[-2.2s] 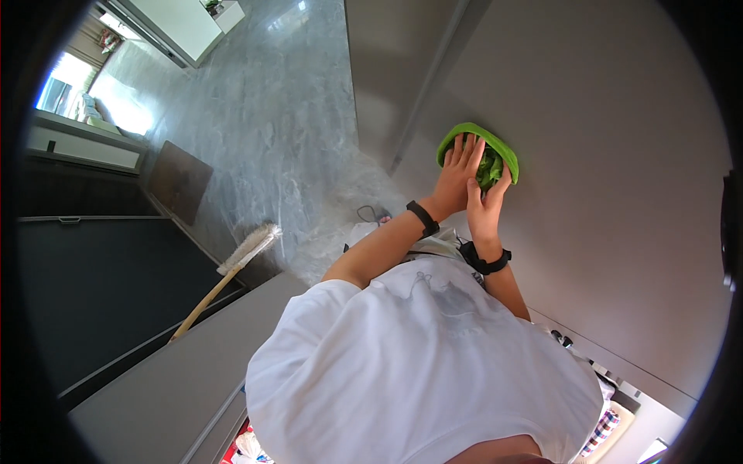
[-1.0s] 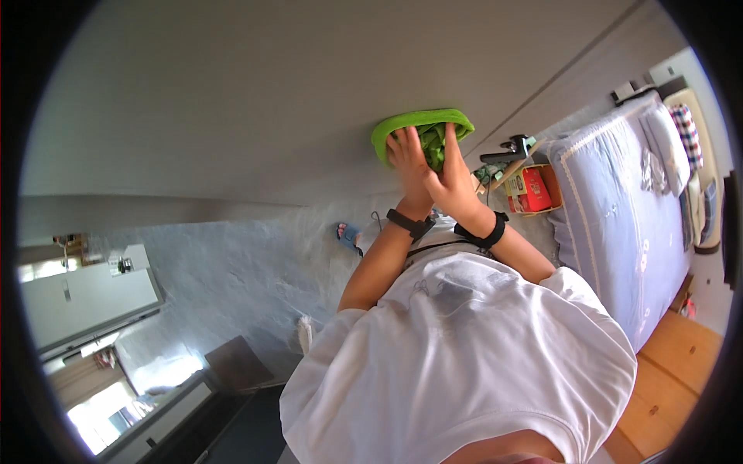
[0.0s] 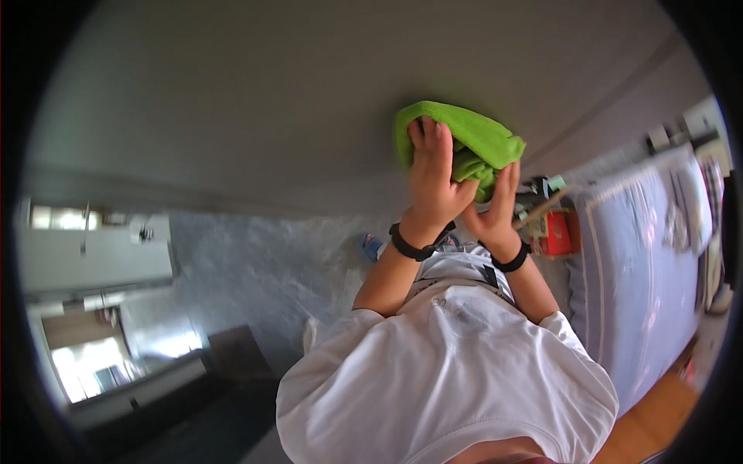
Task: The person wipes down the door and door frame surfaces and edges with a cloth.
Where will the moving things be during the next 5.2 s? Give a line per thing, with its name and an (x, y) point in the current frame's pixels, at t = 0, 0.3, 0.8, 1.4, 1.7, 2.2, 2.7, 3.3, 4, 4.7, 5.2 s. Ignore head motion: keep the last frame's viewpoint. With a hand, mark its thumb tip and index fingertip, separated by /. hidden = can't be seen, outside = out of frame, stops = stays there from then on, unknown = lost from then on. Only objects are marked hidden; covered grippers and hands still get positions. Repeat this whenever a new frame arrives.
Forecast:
green cleaning cloth: (467, 142) (399, 146) (283, 159) (279, 170) (299, 165) (442, 149) (414, 135) (222, 147) (213, 166) (158, 202) (176, 192)
left hand: (475, 160)/(435, 120) (418, 162)/(344, 139) (291, 160)/(217, 173) (279, 183)/(235, 189) (304, 170)/(239, 172) (455, 154)/(336, 169) (445, 170)/(383, 164) (255, 154)/(200, 163) (257, 161)/(200, 186) (166, 231)/(154, 206) (230, 191)/(211, 178)
right hand: (465, 190)/(501, 159) (406, 174)/(428, 148) (306, 178)/(304, 157) (304, 187)/(294, 180) (323, 186)/(316, 167) (446, 163)/(461, 144) (429, 159)/(444, 127) (251, 175)/(255, 120) (234, 219)/(217, 154) (166, 230)/(151, 202) (165, 221)/(155, 184)

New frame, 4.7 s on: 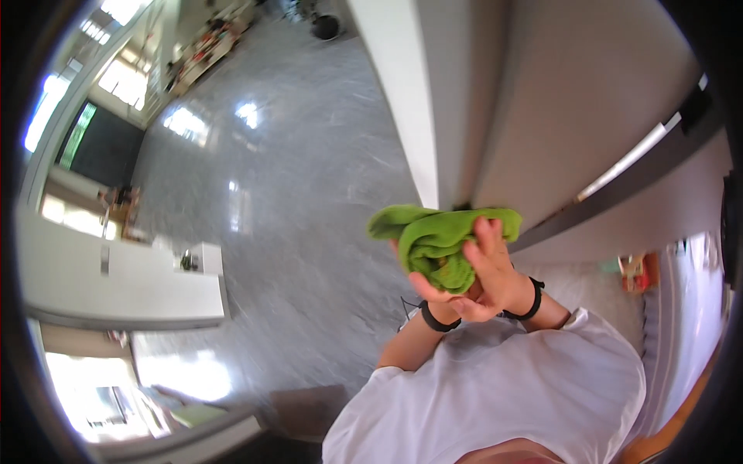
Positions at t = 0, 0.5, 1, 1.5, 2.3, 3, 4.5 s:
green cleaning cloth: (441, 241) (456, 228) (519, 216) (520, 223) (494, 233) (561, 136) (529, 99)
left hand: (451, 294)/(403, 245) (502, 237)/(500, 217) (549, 221)/(550, 200) (548, 229)/(533, 219) (506, 264)/(462, 236) (555, 182)/(577, 145) (540, 107)/(556, 57)
right hand: (460, 293)/(464, 241) (495, 279)/(509, 209) (548, 296)/(566, 208) (534, 280)/(544, 225) (475, 267)/(508, 232) (583, 154)/(635, 127) (537, 129)/(580, 65)

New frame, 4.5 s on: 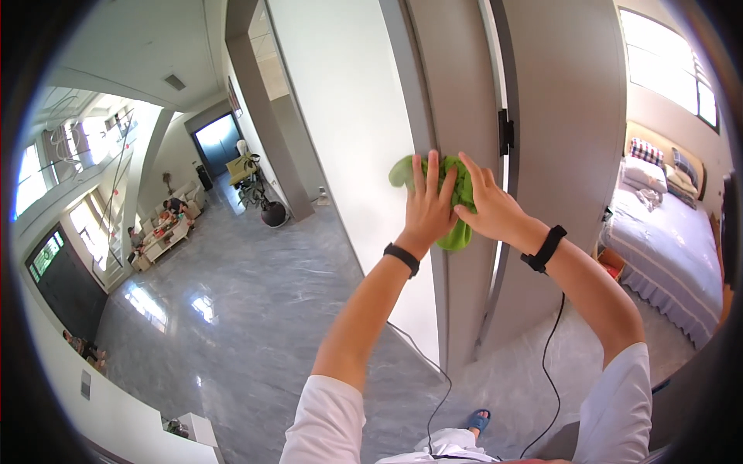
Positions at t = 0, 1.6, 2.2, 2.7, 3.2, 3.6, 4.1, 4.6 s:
green cleaning cloth: (447, 195) hidden (462, 269) (455, 290) (430, 335) (442, 303) (458, 274) (471, 278)

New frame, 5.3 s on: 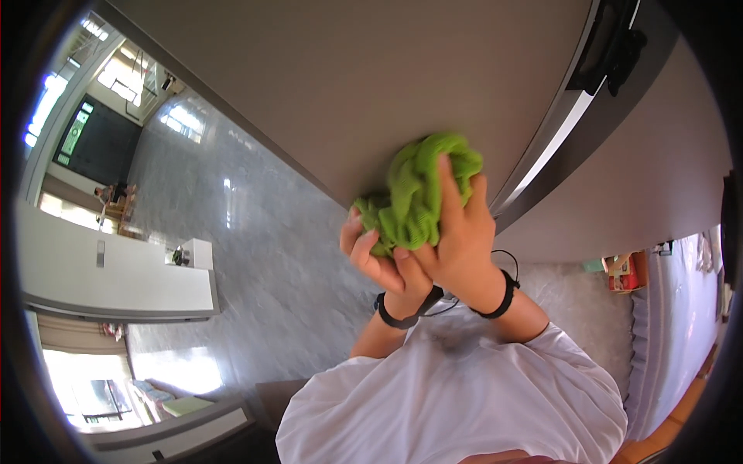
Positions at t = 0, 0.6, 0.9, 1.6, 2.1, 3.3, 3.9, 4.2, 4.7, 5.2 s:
green cleaning cloth: (418, 191) (400, 191) (494, 161) (502, 47) (479, 161) (461, 132) (385, 96) (381, 89) (384, 137) (526, 45)
left hand: (412, 241)/(371, 228) (400, 231)/(382, 227) (475, 186)/(490, 177) (485, 127)/(494, 92) (457, 230)/(461, 203) (478, 196)/(467, 181) (410, 192)/(373, 169) (401, 216)/(370, 157) (469, 214)/(429, 157) (501, 86)/(533, 42)
right hand: (404, 228)/(437, 153) (400, 229)/(415, 162) (478, 180)/(515, 143) (501, 78)/(544, 8) (467, 173)/(516, 135) (482, 164)/(499, 73) (397, 141)/(396, 21) (380, 149)/(345, 42) (374, 219)/(338, 146) (570, 103)/(590, 54)

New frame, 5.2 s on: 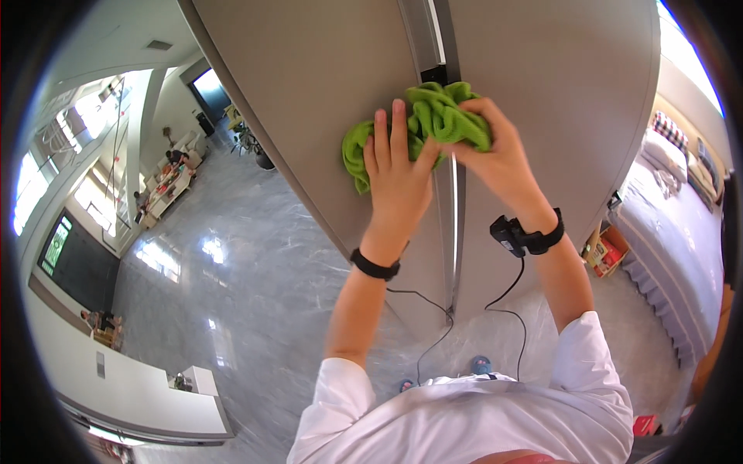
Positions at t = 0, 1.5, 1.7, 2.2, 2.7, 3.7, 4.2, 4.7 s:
green cleaning cloth: (420, 123) hidden outside outside (403, 41) outside outside outside

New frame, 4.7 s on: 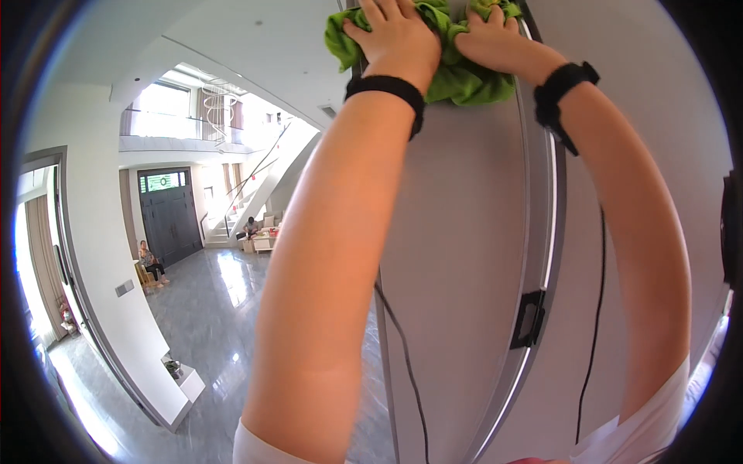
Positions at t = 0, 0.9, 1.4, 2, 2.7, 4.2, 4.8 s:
green cleaning cloth: (443, 52) (523, 123) (539, 199) (515, 370) (472, 446) outside hidden
left hand: (413, 26)/outside (431, 63)/outside (457, 121)/(415, 70) (496, 308)/(501, 267) (447, 453)/(455, 448) outside/(428, 463) unknown
right hand: (476, 51)/(470, 32) (511, 64)/(508, 46) (553, 127)/(551, 111) (563, 292)/(576, 255) (470, 439)/(496, 420) outside unknown

